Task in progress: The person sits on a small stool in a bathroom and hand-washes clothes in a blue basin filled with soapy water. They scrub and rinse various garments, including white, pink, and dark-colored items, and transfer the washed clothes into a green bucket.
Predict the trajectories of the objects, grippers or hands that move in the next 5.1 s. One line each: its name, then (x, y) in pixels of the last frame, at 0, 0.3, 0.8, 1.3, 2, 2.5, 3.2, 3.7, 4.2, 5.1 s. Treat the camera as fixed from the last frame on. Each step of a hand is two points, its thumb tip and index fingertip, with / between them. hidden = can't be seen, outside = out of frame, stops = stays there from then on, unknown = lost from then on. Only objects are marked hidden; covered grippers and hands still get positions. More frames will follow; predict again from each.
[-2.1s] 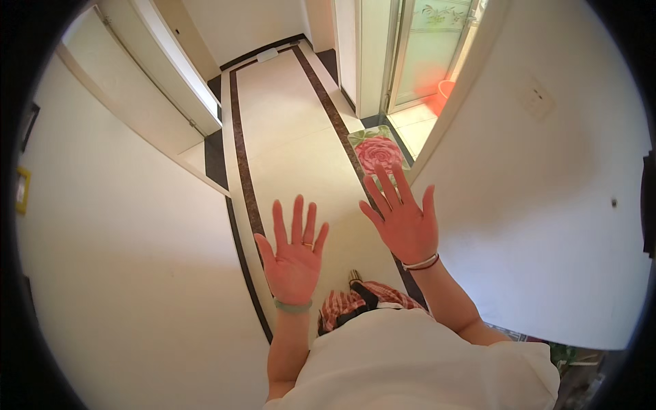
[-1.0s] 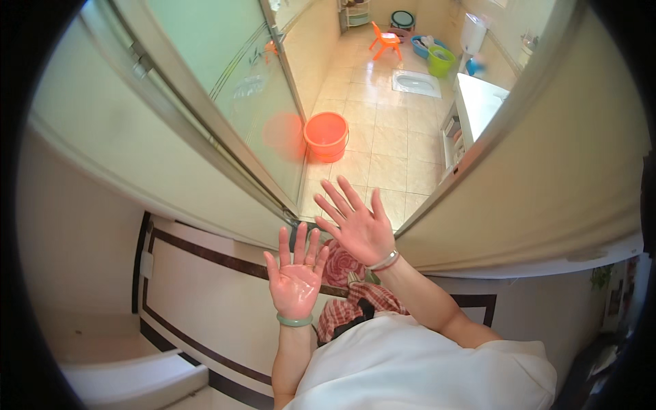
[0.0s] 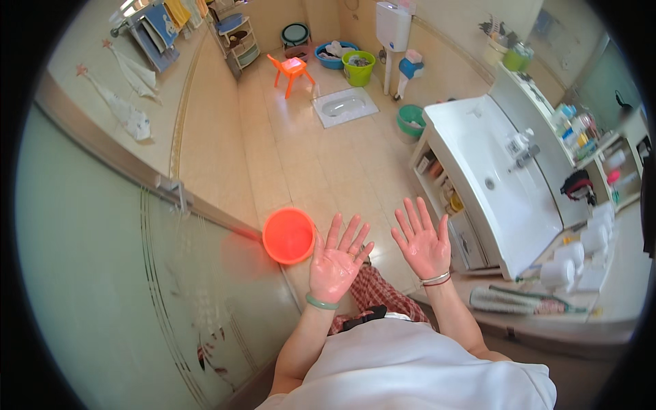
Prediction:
left hand: (317, 233)/(339, 212) (292, 149)/(308, 132) (265, 86)/(275, 78) (279, 44)/(287, 40) unknown
right hand: (449, 214)/(419, 198) (413, 115)/(384, 108) unknown

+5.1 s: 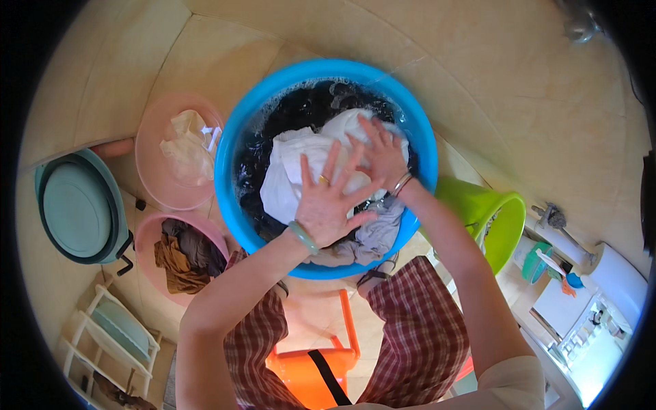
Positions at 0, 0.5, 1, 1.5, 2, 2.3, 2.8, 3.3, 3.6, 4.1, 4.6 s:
white garment: (316, 169) (312, 169) (303, 162) (315, 165) (332, 192) (343, 224) (340, 234) (356, 218) (340, 215) (379, 240) (381, 233)
left hand: (366, 210)/(374, 180) (323, 164)/(331, 146) (319, 129)/(313, 117) (314, 142)/(326, 135) (297, 173)/(279, 156) (338, 207)/(339, 191) (363, 286)/(386, 269) (299, 182)/(292, 165) (288, 145)/(289, 136) (293, 246)/(319, 220) (297, 233)/(288, 202)
right hand: (360, 165)/(347, 135) (350, 155)/(341, 141) (332, 166)/(336, 157) (354, 158)/(360, 143) (406, 212)/(410, 211) (381, 207)/(384, 184) (373, 247)/(368, 215) (406, 233)/(399, 211) (394, 242)/(405, 216) (449, 229)/(442, 222) (428, 256)/(446, 235)

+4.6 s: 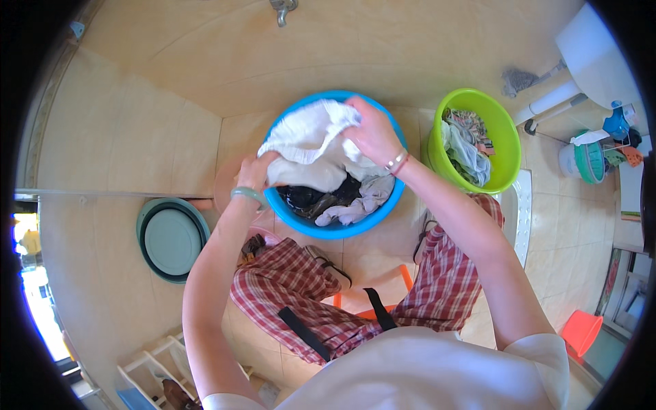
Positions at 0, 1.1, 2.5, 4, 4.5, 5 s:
white garment: (313, 141) (309, 86) (331, 179) (305, 174) (330, 169) (322, 175)
left hand: (269, 159)/(269, 154) outside (313, 176)/(332, 163) (306, 144)/(318, 135) (317, 145)/(331, 146) (335, 153)/(338, 146)
right hand: (335, 131)/(334, 114) (308, 156)/(323, 105) (380, 187)/(358, 179) (310, 162)/(307, 120) (323, 118)/(316, 108) (300, 151)/(296, 135)

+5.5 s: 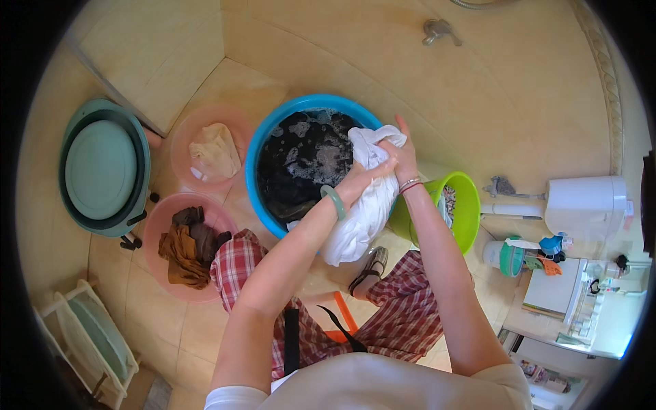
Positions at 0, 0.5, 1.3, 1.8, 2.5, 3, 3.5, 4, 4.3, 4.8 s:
white garment: (369, 195) (361, 191) (370, 208) (375, 211) (330, 202) (356, 191) (375, 163) (348, 143) (397, 181) (398, 209)
left hand: (393, 161)/(382, 148) (389, 164)/(383, 153) (393, 164)/(406, 179) (414, 190)/(408, 164) (383, 174)/(362, 158) (324, 132)/(340, 134) (320, 135)/(341, 134) (368, 157)/(354, 133) (400, 194)/(401, 165) (400, 215)/(415, 204)
right hand: (377, 141)/(394, 118) (399, 145)/(393, 116) (389, 175)/(383, 157) (366, 139)/(360, 141) (351, 125)/(353, 134) (409, 213)/(399, 205) (403, 189)/(419, 158) (392, 136)/(373, 134) (376, 150)/(364, 142) (348, 161)/(357, 161)

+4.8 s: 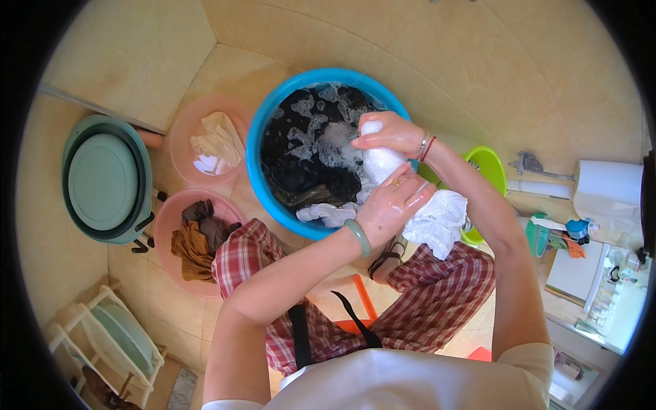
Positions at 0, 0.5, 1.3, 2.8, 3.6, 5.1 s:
white garment: (412, 195) (405, 203) (338, 133) (383, 125) (382, 158) (443, 156)
left hand: (414, 202)/(431, 190) (408, 202)/(421, 190) (340, 137)/(326, 123) (392, 133)/(388, 107) (395, 181)/(404, 174) (460, 149)/(452, 136)
right hand: (352, 142)/(363, 141) (348, 156)/(355, 146) (372, 107)/(372, 110) (374, 89)/(369, 91) (335, 115)/(345, 118) (469, 182)/(471, 174)

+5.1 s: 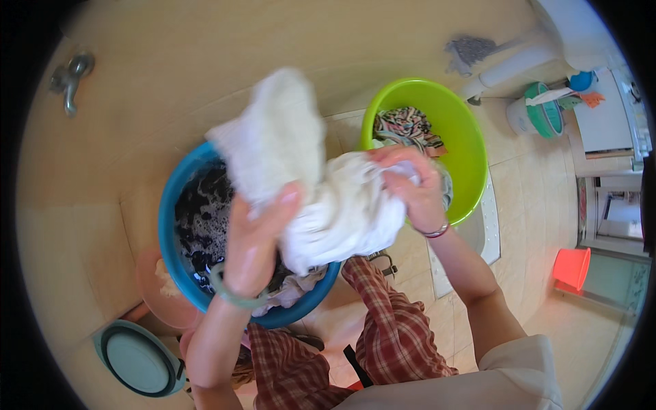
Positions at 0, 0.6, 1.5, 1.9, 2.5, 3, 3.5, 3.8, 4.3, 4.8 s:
white garment: (313, 184) (424, 153) (412, 157) stops
pale pink garment: hidden (294, 188) (294, 188) (303, 184) (303, 128) (228, 229) (224, 232) (213, 243) (213, 254) (224, 232)
left hand: (294, 189)/(288, 159) (418, 130)/(415, 128) (267, 263)/(263, 250) (237, 241)/(227, 232) (255, 222)/(243, 204) (216, 251)/(200, 239) (204, 236)/(215, 223) (192, 236)/(202, 224) (197, 242)/(205, 235) (201, 242)/(203, 230)
right hand: (386, 178)/(382, 164) (441, 167)/(441, 142) (306, 252)/(287, 232) (253, 217)/(255, 210) (297, 140)/(271, 120) (245, 223)/(233, 205) (227, 236)/(225, 221) (211, 306)/(199, 299) (194, 271)/(198, 266) (248, 225)/(237, 214)

